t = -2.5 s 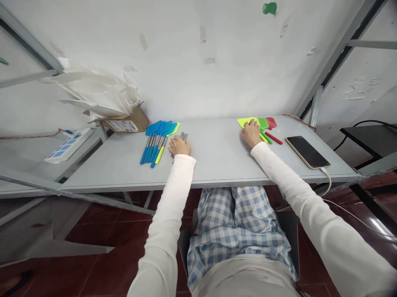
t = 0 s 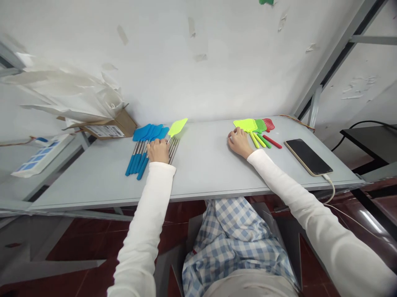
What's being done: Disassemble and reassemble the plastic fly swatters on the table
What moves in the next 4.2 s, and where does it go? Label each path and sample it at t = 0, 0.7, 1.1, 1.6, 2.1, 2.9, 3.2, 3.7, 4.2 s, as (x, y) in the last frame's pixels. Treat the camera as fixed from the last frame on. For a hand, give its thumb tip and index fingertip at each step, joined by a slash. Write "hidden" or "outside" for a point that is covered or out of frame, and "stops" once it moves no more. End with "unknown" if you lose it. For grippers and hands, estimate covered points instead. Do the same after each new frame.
neon yellow swatter head: (177, 127) (226, 119) (221, 118) (224, 121) (222, 122) (221, 120) (223, 120) (224, 111) (221, 105)
neon yellow handle grip: hidden (219, 163) (230, 159) (219, 161) (220, 162) (216, 162) (209, 160) (221, 165) (222, 171)
telescopic metal rod: (167, 138) (222, 142) (226, 139) (222, 143) (222, 143) (220, 142) (217, 140) (224, 138) (224, 138)
left hand: (167, 144)/(166, 142) (226, 140)/(221, 139) (226, 131)/(229, 136) (225, 132)/(224, 138) (224, 134)/(223, 139) (222, 131)/(222, 136) (224, 129)/(221, 134) (225, 124)/(223, 134) (224, 130)/(224, 141)
right hand: (230, 138)/(229, 137) (228, 124)/(219, 135) (222, 125)/(221, 131) (222, 122)/(224, 128) (222, 120)/(223, 127) (219, 119)/(220, 127) (220, 118)/(220, 127) (224, 106)/(226, 118) (225, 99)/(225, 109)

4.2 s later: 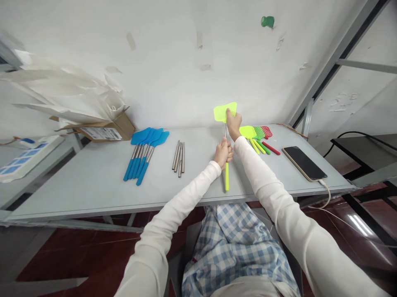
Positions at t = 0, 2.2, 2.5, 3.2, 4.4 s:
neon yellow swatter head: (225, 112) (259, 122) (240, 128) stops
neon yellow handle grip: (227, 177) hidden (207, 158) (217, 166) (214, 158)
telescopic metal rod: (226, 144) (207, 127) (210, 124) (217, 138) (224, 132)
left hand: (227, 136)/(227, 146) (207, 130)/(201, 144) (215, 113)/(211, 128) (216, 132)/(221, 137) (225, 136)/(223, 143)
right hand: (228, 107)/(227, 116) (272, 97)/(259, 109) (224, 116)/(232, 123) (214, 123)/(216, 130) (228, 114)/(224, 122)

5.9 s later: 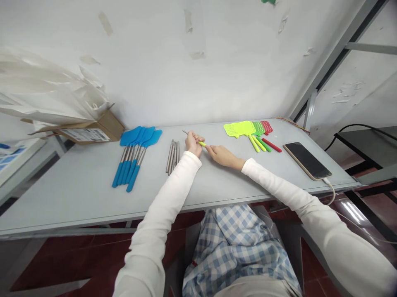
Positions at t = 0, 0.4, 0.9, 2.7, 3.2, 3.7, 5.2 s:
neon yellow handle grip: (203, 144) (208, 140) (213, 141) (219, 136) (224, 141) (209, 158) (247, 148)
telescopic metal rod: (190, 136) (198, 129) (201, 128) (221, 110) (235, 128) (258, 117) (185, 147)
left hand: (193, 131)/(190, 138) (202, 123)/(196, 129) (204, 119)/(199, 126) (217, 132)/(219, 133) (224, 145)/(221, 147) (213, 150)/(206, 162) (190, 151)/(194, 148)
right hand: (205, 147)/(207, 156) (209, 142)/(212, 153) (213, 140)/(219, 151) unknown

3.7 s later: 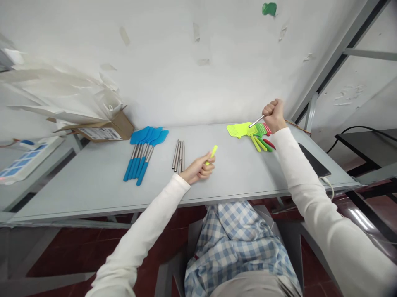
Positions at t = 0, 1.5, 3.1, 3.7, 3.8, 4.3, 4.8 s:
neon yellow handle grip: (212, 155) (249, 148) (261, 145) stops
telescopic metal rod: (259, 119) (189, 146) hidden hidden hidden hidden hidden
left hand: (216, 148)/(209, 159) (194, 150)/(198, 147) unknown
right hand: (265, 99)/(270, 107) (246, 142)/(244, 138) (261, 136)/(260, 135) stops

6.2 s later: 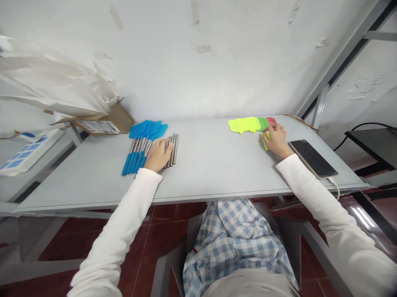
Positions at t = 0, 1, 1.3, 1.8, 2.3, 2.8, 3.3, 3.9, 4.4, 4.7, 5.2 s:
telescopic metal rod: hidden (176, 138) (225, 151) (225, 150) (207, 145) (187, 139) (180, 143) (168, 142) (177, 148) stops
bunch of metal rods: (171, 150) (181, 148) (181, 148) (181, 148) (181, 148) (181, 141) (172, 145) (163, 145) (169, 150) stops
blue fly swatter: (148, 148) (148, 148) (148, 148) (148, 148) (148, 148) (148, 148) (148, 148) (148, 148) (146, 147) (151, 145) (205, 137)
left hand: (171, 146)/(171, 142) (175, 148)/(172, 146) (210, 158)/(209, 156) (219, 154)/(218, 154) (199, 151)/(200, 148) (189, 153)/(190, 149) (175, 154)/(175, 143) (167, 149)/(163, 143) (151, 152)/(147, 151) (154, 150)/(150, 149) (207, 140)/(201, 137)
right hand: (264, 134)/(263, 133) (256, 134)/(254, 133) (242, 123)/(230, 130) (231, 125)/(223, 136) (235, 126)/(228, 134) (233, 134)/(228, 139) (233, 135)/(229, 139) (232, 136)/(228, 141) (232, 136)/(229, 140) (232, 136)/(229, 141) (229, 135)/(224, 142)

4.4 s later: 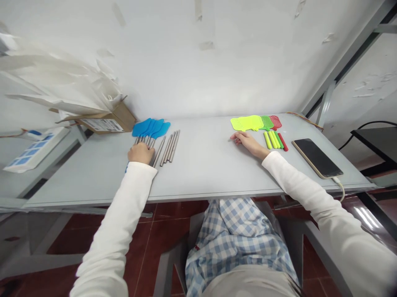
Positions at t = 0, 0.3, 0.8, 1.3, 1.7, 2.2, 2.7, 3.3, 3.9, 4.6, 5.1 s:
blue fly swatter: (150, 145) (154, 144) (208, 135) (232, 147) (236, 143) (238, 143) (238, 143) (237, 130) (233, 130) (236, 131) (235, 132)
left hand: (154, 150)/(150, 150) (156, 148)/(153, 147) (209, 139)/(204, 135) (234, 151)/(228, 145) (235, 147)/(231, 145) (185, 138)/(185, 131) (174, 139)/(170, 136) (228, 136)/(231, 131) (236, 132)/(232, 131) (239, 133)/(238, 132) (237, 133)/(234, 134)
right hand: (235, 135)/(232, 139) (235, 135)/(231, 140) (232, 134)/(226, 140) (230, 134)/(234, 137) (230, 132)/(235, 139) (233, 130)/(236, 137) (232, 129)/(235, 138) (237, 124)/(232, 129) (243, 122)/(236, 123) (262, 110)/(254, 113) unknown

